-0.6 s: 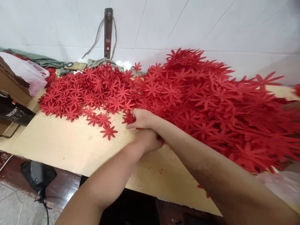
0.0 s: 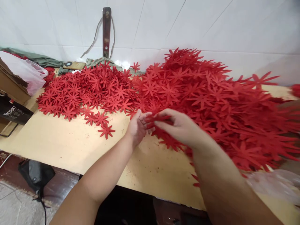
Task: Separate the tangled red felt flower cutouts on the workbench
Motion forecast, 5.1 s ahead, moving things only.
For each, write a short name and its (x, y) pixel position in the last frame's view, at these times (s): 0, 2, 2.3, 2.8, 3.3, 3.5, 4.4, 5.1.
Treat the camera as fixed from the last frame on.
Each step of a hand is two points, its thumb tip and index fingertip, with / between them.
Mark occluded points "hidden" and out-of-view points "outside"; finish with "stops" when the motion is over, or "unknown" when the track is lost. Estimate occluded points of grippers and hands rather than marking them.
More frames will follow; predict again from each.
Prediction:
stack of red felt flowers: (153, 120) (141, 122) hidden hidden hidden hidden hidden hidden
left hand: (142, 111)/(154, 115) (139, 109)/(157, 105) (131, 112)/(148, 107) (133, 110)/(145, 103) (134, 109)/(149, 100) (127, 109)/(145, 104) (127, 109)/(141, 100) unknown
right hand: (153, 121)/(155, 121) (143, 111)/(143, 99) (142, 119)/(136, 108) (141, 115)/(134, 105) (138, 112)/(137, 101) (133, 121)/(135, 104) (134, 119)/(139, 100) unknown

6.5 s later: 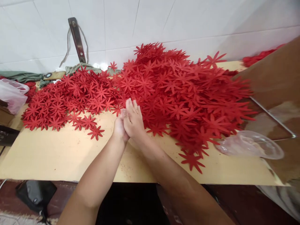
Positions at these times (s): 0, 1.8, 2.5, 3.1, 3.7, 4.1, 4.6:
stack of red felt flowers: hidden (126, 115) (122, 115) (137, 114) (134, 111) stops
right hand: (121, 113)/(122, 101) (228, 128)/(229, 127) (137, 113)/(136, 113) (142, 106)/(148, 110) (141, 111)/(141, 110) (140, 111)/(140, 110) (144, 109)/(148, 109)

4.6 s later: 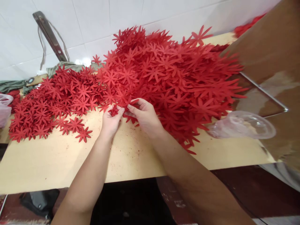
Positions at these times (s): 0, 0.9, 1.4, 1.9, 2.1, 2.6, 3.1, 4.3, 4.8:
stack of red felt flowers: (118, 108) (120, 109) (120, 111) (118, 110) (113, 111) (116, 111) (116, 110) (113, 109) (120, 110)
left hand: (126, 107)/(121, 111) (128, 108)/(123, 107) (123, 107)/(120, 110) (115, 106)/(113, 108) (111, 105)/(109, 108) (123, 107)/(116, 105) (118, 108)/(114, 104) (118, 105)/(114, 106) (125, 107)/(120, 107)
right hand: (124, 106)/(130, 105) (124, 107)/(128, 107) (121, 111)/(128, 108) (126, 110)/(132, 110) (132, 104)/(136, 104) (120, 111)/(124, 114) (127, 108)/(133, 105) (142, 94)/(147, 103) (125, 108)/(129, 108)

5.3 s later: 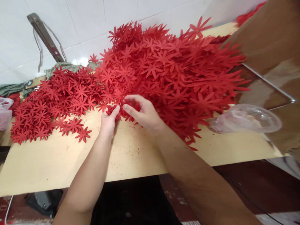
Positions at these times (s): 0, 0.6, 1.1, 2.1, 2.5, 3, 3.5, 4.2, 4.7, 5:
stack of red felt flowers: (116, 109) (116, 109) (117, 110) (121, 110) (120, 107) (123, 110) (122, 112) (122, 106) (122, 108) (122, 109)
left hand: (121, 105)/(119, 105) (126, 108)/(120, 106) (124, 108)/(122, 104) (124, 109)/(123, 101) (125, 107)/(122, 107) (130, 109)/(127, 108) (126, 110)/(126, 108) (123, 104)/(124, 110) unknown
right hand: (124, 107)/(124, 100) (129, 102)/(124, 96) (135, 96)/(136, 95) (126, 104)/(130, 94) (127, 103)/(127, 99) (133, 99)/(134, 98) (135, 92)/(144, 105) (127, 107)/(130, 99) (137, 95)/(139, 96) (125, 102)/(134, 109)

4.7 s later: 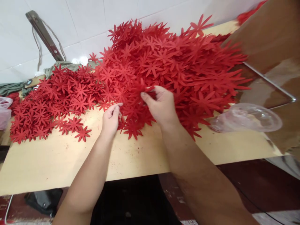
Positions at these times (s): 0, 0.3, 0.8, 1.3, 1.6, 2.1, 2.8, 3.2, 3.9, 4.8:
stack of red felt flowers: (122, 107) (122, 108) (116, 105) (120, 108) (121, 108) (119, 108) (123, 107) (118, 108) (113, 106) (108, 109)
right hand: (137, 94)/(139, 95) (125, 102)/(134, 109) (133, 96)/(137, 99) (118, 109)/(120, 105) (121, 106)/(123, 107) (134, 93)/(138, 97) (124, 100)/(133, 109) (127, 100)/(132, 107) (122, 132)/(123, 112) (112, 58)/(109, 56)

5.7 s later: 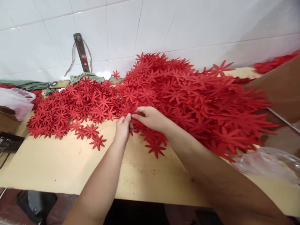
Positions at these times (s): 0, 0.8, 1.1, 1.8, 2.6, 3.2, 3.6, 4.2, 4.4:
left hand: (132, 110)/(129, 121) (135, 114)/(128, 109) (139, 114)/(136, 113) (133, 115)/(133, 119) (135, 116)/(133, 110) (130, 114)/(128, 115) (136, 113)/(131, 115) (136, 114)/(130, 114) (138, 114)/(132, 116)
right hand: (130, 116)/(131, 119) (142, 107)/(146, 109) (136, 111)/(137, 115) (132, 112)/(133, 116) (142, 100)/(148, 109) (132, 114)/(135, 115) (133, 113)/(143, 118) (136, 118)/(139, 117) (139, 117)/(145, 115)

